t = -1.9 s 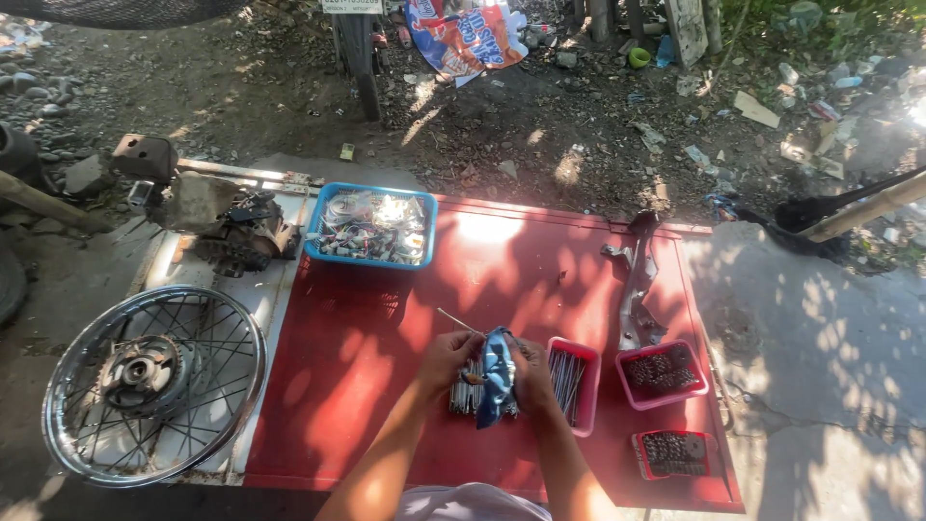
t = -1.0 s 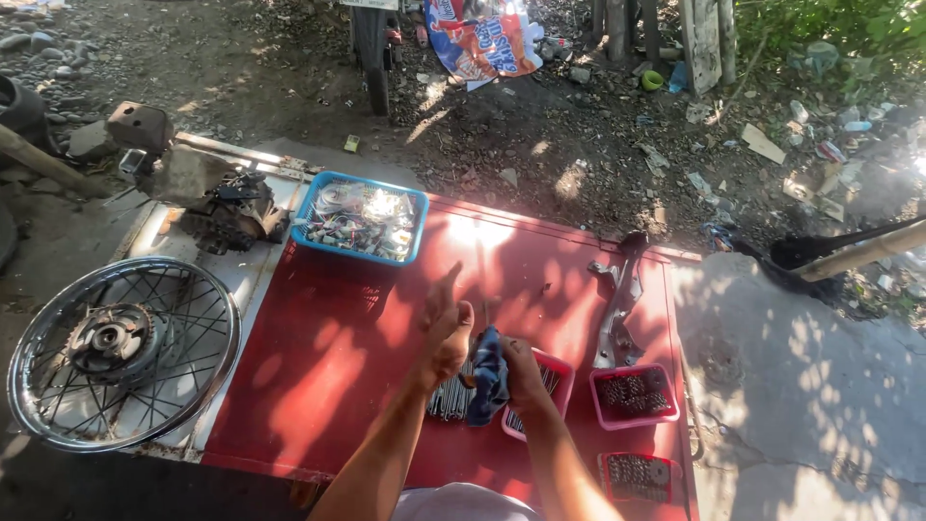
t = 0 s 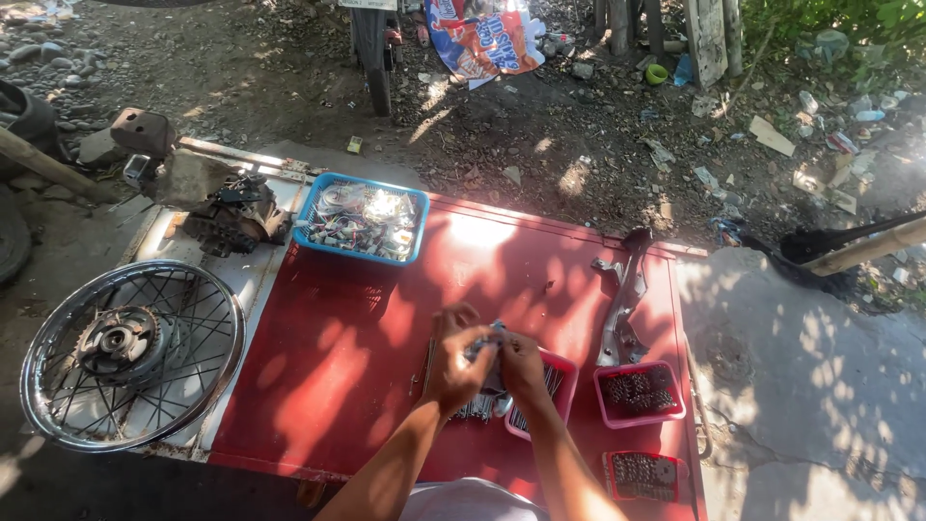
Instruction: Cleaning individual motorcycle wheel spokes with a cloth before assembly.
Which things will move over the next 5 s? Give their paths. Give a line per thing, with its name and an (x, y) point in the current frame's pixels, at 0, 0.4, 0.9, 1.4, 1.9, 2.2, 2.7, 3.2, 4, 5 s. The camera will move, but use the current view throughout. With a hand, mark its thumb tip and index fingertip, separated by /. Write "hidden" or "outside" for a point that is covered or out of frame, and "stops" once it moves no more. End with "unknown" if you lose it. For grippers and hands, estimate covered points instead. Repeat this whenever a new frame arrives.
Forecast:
blue cleaning cloth: (492, 356) (486, 398) (512, 355) (506, 362) (490, 363) (509, 328) (504, 332) (480, 331) (489, 345) (546, 332)
metal wheel spoke: (480, 316) (479, 314) (454, 333) (462, 299) (476, 298) (521, 300) (512, 301) (494, 300) (514, 308) (540, 322)
left hand: (494, 329)/(504, 320) (476, 313)/(488, 316) (512, 330)/(514, 330) (501, 312)/(504, 320) (471, 296)/(487, 307) (508, 333)/(515, 346) (479, 332)/(477, 370) (470, 333)/(471, 366) (463, 344)/(462, 358) (503, 347)/(491, 390)
right hand: (497, 333)/(483, 346) (477, 361)/(481, 375) (528, 320)/(525, 337) (539, 325)/(517, 335) (522, 333)/(501, 332) (509, 328)/(500, 342) (519, 326)/(509, 338) (468, 343)/(456, 329) (499, 341)/(488, 342) (541, 334)/(549, 321)

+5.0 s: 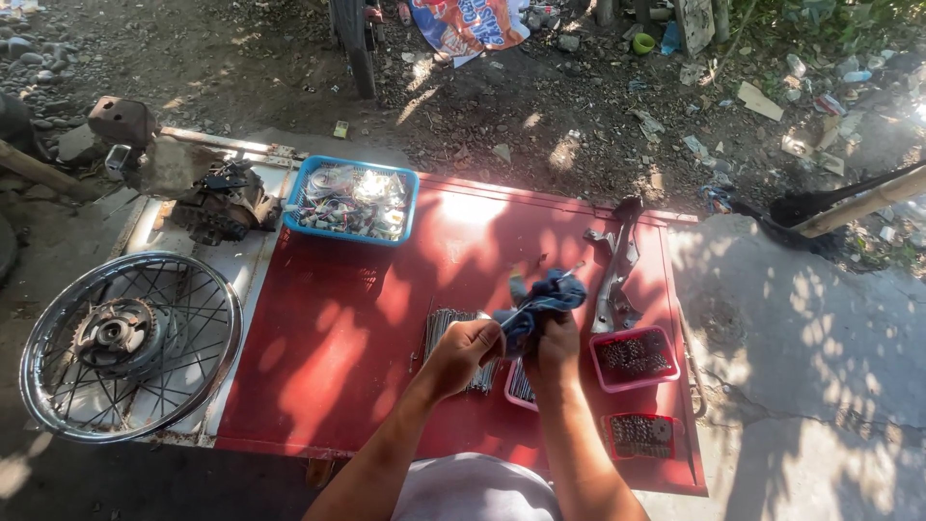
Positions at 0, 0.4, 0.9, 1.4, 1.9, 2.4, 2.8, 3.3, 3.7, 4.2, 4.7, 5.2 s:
blue cleaning cloth: (543, 307) (508, 315) (503, 318) (515, 315) (556, 298) (540, 315) (514, 302) (544, 308) (540, 308) (542, 314) (516, 314) (505, 333)
metal wheel spoke: (535, 297) (517, 286) (541, 292) (542, 287) (519, 312) (525, 302) (541, 275) (512, 300) (508, 279) (508, 306) (485, 299) (477, 307)
left hand: (501, 322)/(491, 365) (476, 307)/(491, 334) (495, 307)/(488, 346) (487, 309)/(484, 350) (477, 328)/(465, 350) (474, 309)/(467, 339) (493, 307)/(487, 325) (466, 303)/(470, 332) (466, 303)/(476, 331) (473, 317)/(471, 344) (476, 293)/(488, 303) (491, 309)/(493, 305)
right hand: (537, 309)/(544, 296) (500, 303)/(494, 301) (494, 318)/(498, 320) (520, 310)/(517, 317) (568, 281)/(573, 291) (559, 288)/(557, 292) (505, 312)/(504, 315) (550, 288)/(552, 296) (547, 296)/(558, 289) (555, 295)/(552, 290) (531, 315)/(519, 286) (533, 322)/(497, 296)

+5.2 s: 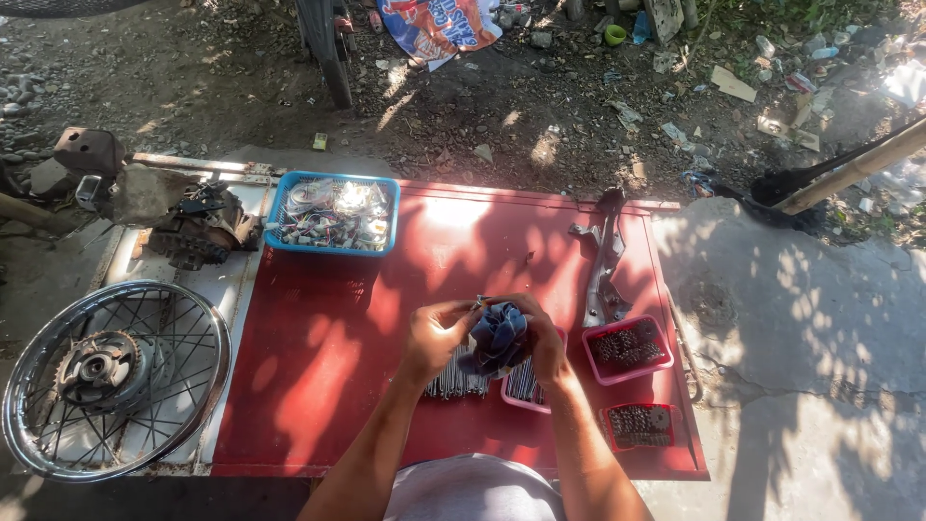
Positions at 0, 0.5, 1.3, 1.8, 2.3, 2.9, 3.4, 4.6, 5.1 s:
blue cleaning cloth: (496, 337) (492, 364) (488, 364) (490, 366) (485, 363) (486, 354) (494, 359) (494, 367) (491, 353)
metal wheel spoke: (466, 313) (467, 326) (482, 316) (475, 311) (473, 313) (427, 336) (428, 345) (422, 345) (453, 315)
left hand: (480, 314)/(482, 309) (486, 320)/(482, 320) (480, 316)/(485, 328) (484, 318)/(490, 329) (481, 321)/(485, 329) (483, 318)/(479, 314) (479, 322)/(480, 319) (483, 326)/(486, 329) (482, 316)/(486, 325)
right hand: (523, 323)/(486, 300) (494, 311)/(486, 307) (487, 309)/(485, 316) (485, 315)/(480, 307) (486, 312)/(480, 307) (485, 305)/(476, 298) (487, 312)/(484, 307) (484, 313)/(482, 319) (482, 314)/(478, 306)

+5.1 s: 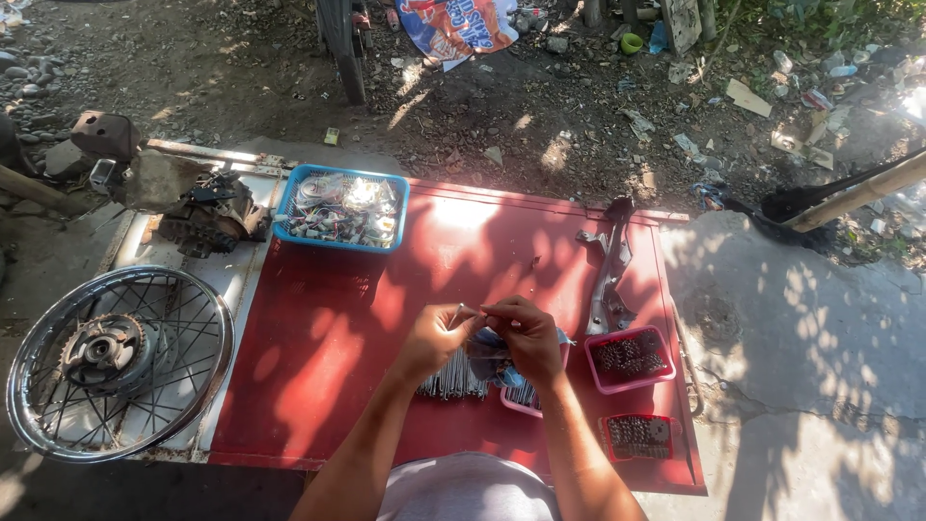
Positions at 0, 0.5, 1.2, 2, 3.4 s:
blue cleaning cloth: (492, 356) (489, 357) (512, 325) (496, 363) (479, 348)
left hand: (485, 318)/(488, 328) (494, 310)/(493, 321) (479, 318)/(491, 325) (483, 305)/(480, 336) (482, 298)/(484, 310)
right hand: (486, 316)/(481, 309) (487, 314)/(478, 309) (596, 269)/(561, 273) (490, 303)/(487, 340) (480, 310)/(479, 338)

